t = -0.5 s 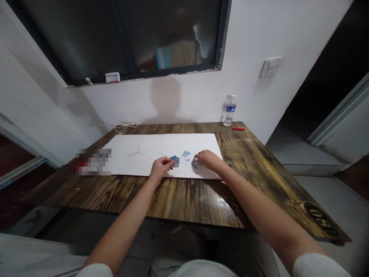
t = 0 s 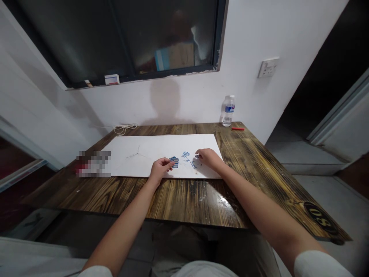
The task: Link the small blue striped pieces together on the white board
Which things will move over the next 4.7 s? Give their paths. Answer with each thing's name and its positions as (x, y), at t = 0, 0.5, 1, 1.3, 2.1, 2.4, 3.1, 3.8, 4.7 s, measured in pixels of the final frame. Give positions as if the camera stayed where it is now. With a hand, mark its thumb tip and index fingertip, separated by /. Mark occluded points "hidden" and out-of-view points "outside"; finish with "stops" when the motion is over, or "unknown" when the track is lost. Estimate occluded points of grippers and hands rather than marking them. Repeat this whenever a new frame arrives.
small blue striped piece: (197, 157) (182, 163) hidden hidden hidden hidden hidden hidden hidden
small blue striped piece: hidden hidden hidden hidden (194, 164) (194, 164) (182, 162) hidden hidden
right hand: (201, 156)/(196, 154) (182, 161)/(183, 163) (179, 165)/(185, 169) (179, 163)/(184, 168) (196, 167)/(199, 164) (199, 164)/(199, 164) (184, 163)/(185, 164) (178, 167)/(183, 171) unknown

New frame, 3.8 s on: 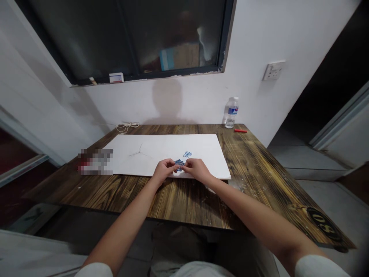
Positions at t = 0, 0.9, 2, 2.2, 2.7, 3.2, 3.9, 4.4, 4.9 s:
small blue striped piece: hidden (195, 165) (185, 160) (182, 164) hidden hidden hidden hidden hidden
small blue striped piece: hidden hidden hidden hidden hidden (195, 164) (199, 168) (202, 168) (203, 167)

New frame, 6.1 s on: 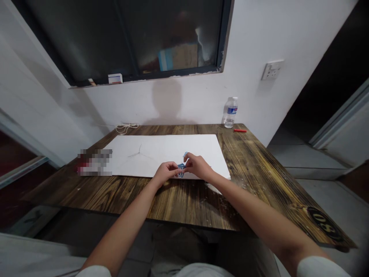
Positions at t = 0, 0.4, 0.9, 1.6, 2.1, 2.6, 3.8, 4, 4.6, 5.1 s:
bunch of blue striped pieces: (180, 168) (179, 165) (180, 166) (175, 161) (174, 160) (174, 161) (176, 162) (176, 162) stops
small blue striped piece: hidden hidden hidden hidden (200, 163) (199, 163) (186, 160) (181, 163) hidden hidden
left hand: (183, 171)/(178, 171) (180, 167)/(176, 169) (180, 167)/(179, 168) (176, 161)/(174, 163) (175, 160)/(172, 161) (175, 160)/(172, 161) (176, 162)/(175, 164) (176, 162)/(175, 165) (178, 165)/(177, 168) (178, 164)/(176, 166)
right hand: (183, 170)/(184, 163) (182, 167)/(184, 165) (185, 166)/(184, 168) (201, 157)/(201, 156) (202, 171)/(198, 163) (203, 171)/(197, 163) (186, 163)/(184, 163) (182, 168)/(177, 161) (180, 167)/(180, 155) (189, 155)/(187, 154)

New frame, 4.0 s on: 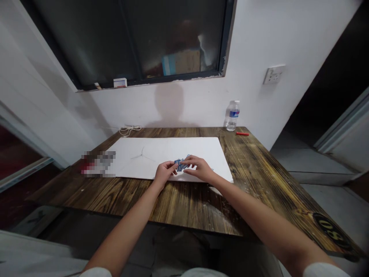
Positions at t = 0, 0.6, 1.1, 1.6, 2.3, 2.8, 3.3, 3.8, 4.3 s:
small blue striped piece: hidden hidden hidden (209, 170) (205, 169) (205, 168) (205, 167) (205, 164) (186, 164)
right hand: (184, 170)/(180, 163) (183, 169)/(183, 157) (191, 158)/(190, 156) (203, 166)/(205, 163) (206, 171)/(207, 167) (207, 170)/(209, 164) (208, 170)/(208, 167) (206, 164)/(207, 164) (188, 165)/(188, 167)

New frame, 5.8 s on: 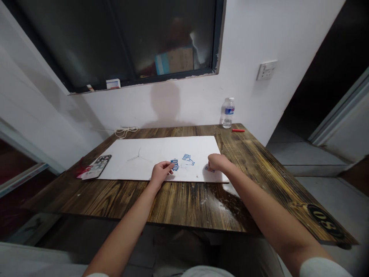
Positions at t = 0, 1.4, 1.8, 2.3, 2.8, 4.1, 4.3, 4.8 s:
small blue striped piece: (209, 168) (181, 168) hidden hidden hidden hidden hidden hidden
right hand: (210, 171)/(211, 166) (180, 164)/(183, 167) (179, 167)/(185, 170) (190, 160)/(188, 157) (189, 170)/(186, 165) (185, 163)/(187, 163) (181, 166)/(185, 168) (181, 165)/(185, 168)

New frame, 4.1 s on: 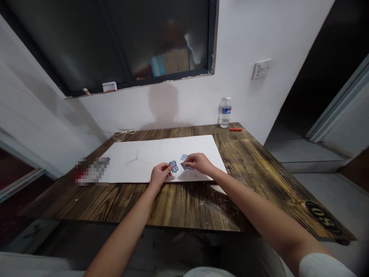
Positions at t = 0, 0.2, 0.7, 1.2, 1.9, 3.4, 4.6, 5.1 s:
right hand: (183, 164)/(185, 165) (179, 168)/(183, 169) (179, 166)/(183, 169) (185, 175)/(183, 176) (192, 185)/(187, 177) (179, 168)/(184, 171) (198, 169)/(196, 168) (198, 169)/(195, 166)

